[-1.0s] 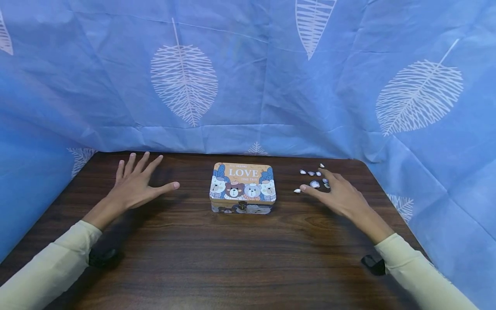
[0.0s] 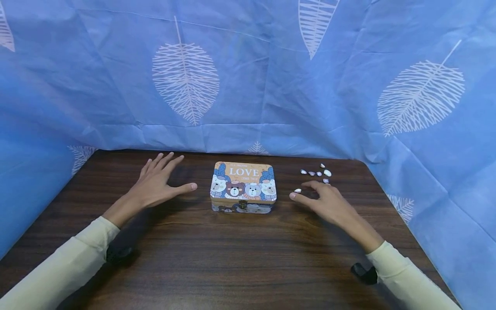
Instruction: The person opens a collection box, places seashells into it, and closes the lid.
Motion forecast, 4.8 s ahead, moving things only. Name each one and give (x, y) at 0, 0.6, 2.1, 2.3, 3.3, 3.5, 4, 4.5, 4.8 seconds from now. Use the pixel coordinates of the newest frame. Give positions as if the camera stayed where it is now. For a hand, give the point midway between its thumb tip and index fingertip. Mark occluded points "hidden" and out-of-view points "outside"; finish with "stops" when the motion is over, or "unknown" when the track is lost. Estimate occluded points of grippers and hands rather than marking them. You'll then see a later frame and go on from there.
right hand: (303, 188) (291, 198) (265, 216) (262, 216) (256, 216) stops

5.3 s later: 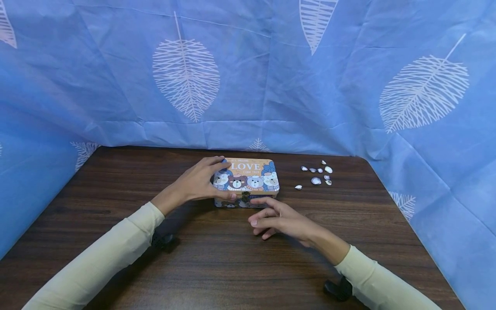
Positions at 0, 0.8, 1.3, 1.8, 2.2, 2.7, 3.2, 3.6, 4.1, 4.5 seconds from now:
left hand: (238, 179) (238, 175) (238, 175) (239, 175) (239, 176) (232, 168) (224, 168) (221, 165) (214, 157) (214, 154)
right hand: (257, 210) (263, 207) (283, 185) (276, 179) (273, 180) (276, 169) (283, 168) (283, 166) (289, 160) (290, 156)

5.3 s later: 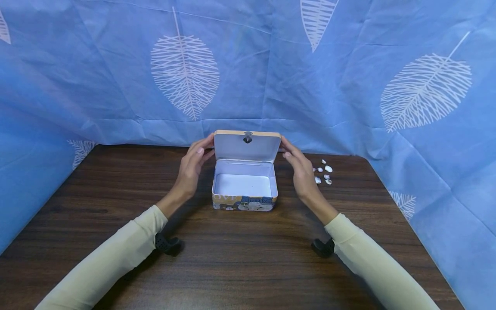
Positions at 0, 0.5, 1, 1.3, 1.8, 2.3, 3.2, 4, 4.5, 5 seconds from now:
left hand: (213, 141) (213, 136) (216, 133) (218, 135) (221, 140) (222, 142) (219, 143) (220, 158) (221, 166) (224, 171)

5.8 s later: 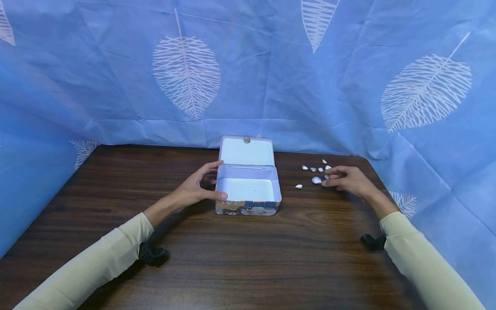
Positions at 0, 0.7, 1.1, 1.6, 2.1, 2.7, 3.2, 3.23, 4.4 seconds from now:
round white seashell: (316, 180) (317, 179) (315, 178) (312, 172) (300, 169) (280, 165) (268, 169) (268, 169) (239, 191)
right hand: (329, 177) (322, 181) (321, 180) (316, 174) (305, 171) (284, 167) (273, 171) (273, 171) (260, 179)

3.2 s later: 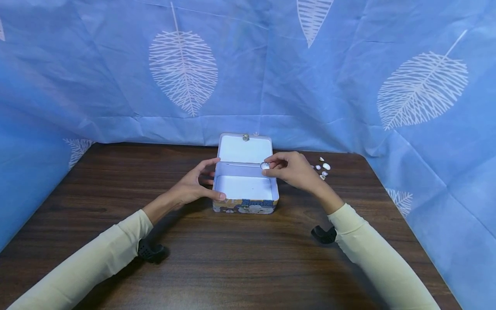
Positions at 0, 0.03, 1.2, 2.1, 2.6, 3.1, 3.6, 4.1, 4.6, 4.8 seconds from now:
round white seashell: (265, 166) (265, 166) (236, 188) stops
right hand: (270, 168) (270, 168) (257, 176) (297, 173) (305, 183) (306, 183) (304, 183) stops

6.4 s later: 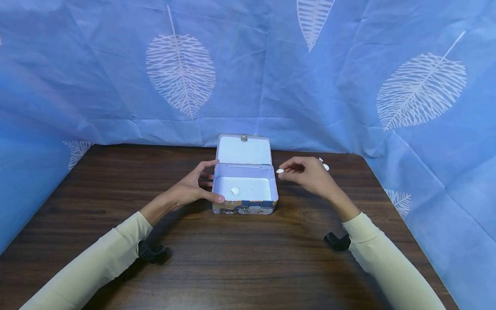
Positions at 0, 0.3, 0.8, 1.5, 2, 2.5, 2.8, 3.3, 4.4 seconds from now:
small pointed white seashell: (280, 171) (273, 171) (261, 168) (248, 170) (253, 180) stops
right hand: (286, 173) (279, 173) (267, 171) (254, 171) (257, 173) (272, 172) (284, 172) (301, 174) (334, 176)

